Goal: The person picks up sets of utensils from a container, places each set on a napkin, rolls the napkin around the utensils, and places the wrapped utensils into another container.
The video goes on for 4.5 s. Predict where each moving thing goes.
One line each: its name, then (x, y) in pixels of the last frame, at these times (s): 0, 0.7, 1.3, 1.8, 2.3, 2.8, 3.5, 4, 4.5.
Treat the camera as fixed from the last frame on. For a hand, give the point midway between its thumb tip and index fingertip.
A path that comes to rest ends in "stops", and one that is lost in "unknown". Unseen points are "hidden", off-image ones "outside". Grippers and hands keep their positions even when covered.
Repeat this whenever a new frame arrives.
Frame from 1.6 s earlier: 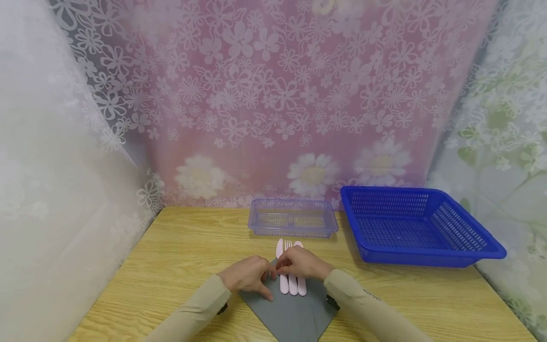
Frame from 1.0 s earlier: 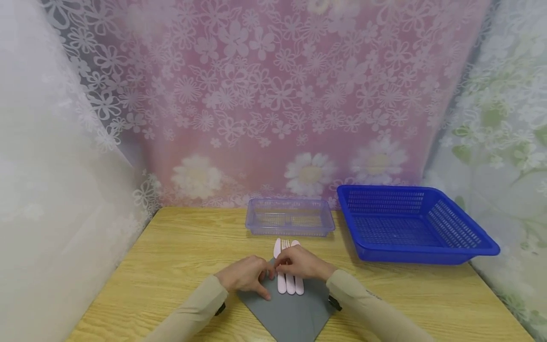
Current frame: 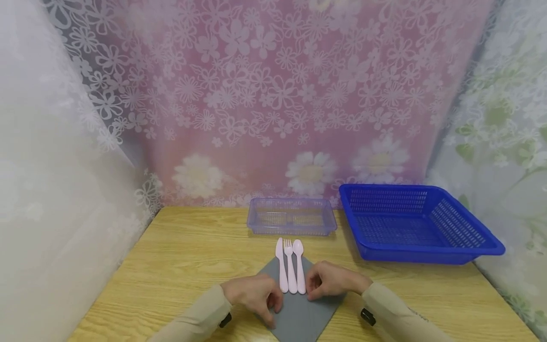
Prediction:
gray cloth napkin: (293, 302) (293, 302) (289, 283) (290, 276) (291, 276) (291, 275) (301, 279) stops
left hand: (280, 317) (277, 307) (277, 281) (276, 270) (278, 268) (278, 268) (304, 275) stops
right hand: (315, 295) (316, 300) (316, 288) (316, 278) (314, 270) stops

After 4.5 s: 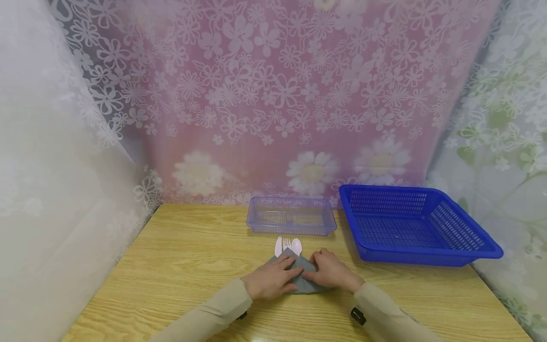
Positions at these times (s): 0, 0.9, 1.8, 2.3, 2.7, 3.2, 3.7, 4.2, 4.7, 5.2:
gray cloth napkin: (301, 277) (302, 274) (300, 271) (293, 271) (288, 268) (284, 271) stops
left hand: (306, 278) (306, 278) (304, 278) (302, 276) (294, 271) (284, 283) (281, 284) (280, 283) (277, 285) (283, 284)
right hand: (312, 270) (315, 283) (301, 275) (302, 266) (296, 274) (291, 272) (287, 270) (286, 271) stops

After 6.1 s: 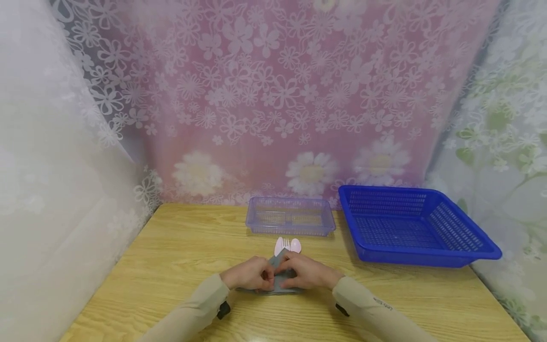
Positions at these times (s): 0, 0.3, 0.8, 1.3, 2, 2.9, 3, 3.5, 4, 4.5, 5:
left hand: (278, 286) (275, 278) (274, 281) (276, 276) (287, 277) (289, 269) (289, 271) (292, 273) (286, 265) (295, 274) (295, 273)
right hand: (282, 279) (282, 281) (281, 280) (282, 279) (287, 282) (290, 277) (290, 271) (305, 282) (305, 287) stops

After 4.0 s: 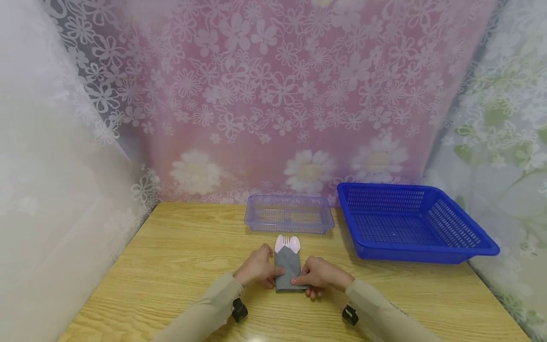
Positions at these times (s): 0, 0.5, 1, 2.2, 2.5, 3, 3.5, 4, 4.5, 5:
gray cloth napkin: (288, 270) (289, 268) (287, 268) (285, 251) (285, 250) (283, 251) (283, 252) (283, 246) stops
pink plastic cutlery set: (287, 244) (288, 243) (283, 238) (281, 222) (281, 222) (280, 223) (278, 225) (275, 220) (274, 216) (277, 214)
left hand: (285, 263) (294, 272) (294, 271) (295, 252) (296, 251) (296, 251) (296, 252) (296, 243) stops
right hand: (304, 285) (304, 285) (304, 286) (304, 265) (304, 262) (303, 264) (303, 264) (302, 253) (304, 249) (301, 248)

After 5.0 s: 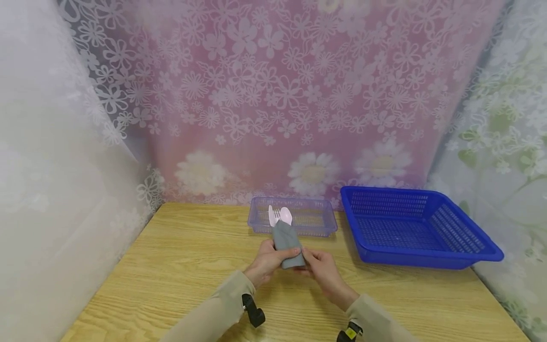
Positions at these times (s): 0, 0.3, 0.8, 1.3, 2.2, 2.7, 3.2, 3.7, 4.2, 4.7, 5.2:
gray cloth napkin: (288, 244) (288, 243) (294, 241) (293, 241) (297, 243) (301, 247) (302, 247) (294, 240) (296, 240) (301, 238) (310, 236)
pink plastic cutlery set: (280, 216) (282, 214) (290, 209) (291, 208) (293, 209) (299, 213) (300, 213) (290, 208) (292, 208) (297, 207) (306, 203)
left hand: (302, 244) (301, 244) (302, 247) (302, 246) (307, 249) (310, 254) (310, 255) (303, 248) (304, 248) (309, 246) (313, 244)
right hand: (305, 250) (301, 253) (309, 250) (307, 250) (308, 236) (313, 232) (316, 230) (310, 251) (309, 250) (315, 248) (321, 244)

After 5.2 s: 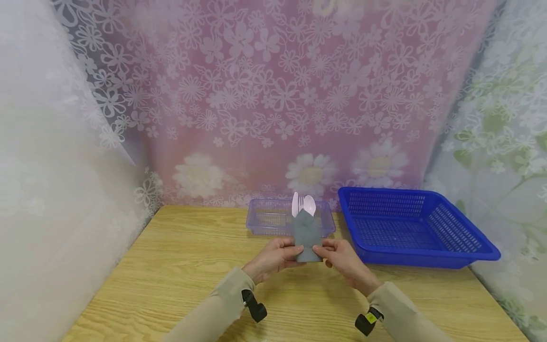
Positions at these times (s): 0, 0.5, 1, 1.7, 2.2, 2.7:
gray cloth napkin: (308, 237) (337, 220) (358, 220) (376, 221) (372, 230) (369, 233)
pink plastic cutlery set: (303, 204) (333, 188) (355, 188) (372, 194) (363, 210) (361, 219)
left hand: (311, 245) (306, 244) (293, 244) (274, 245) stops
right hand: (319, 244) (349, 229) (372, 227) (389, 226) (389, 239) (384, 244)

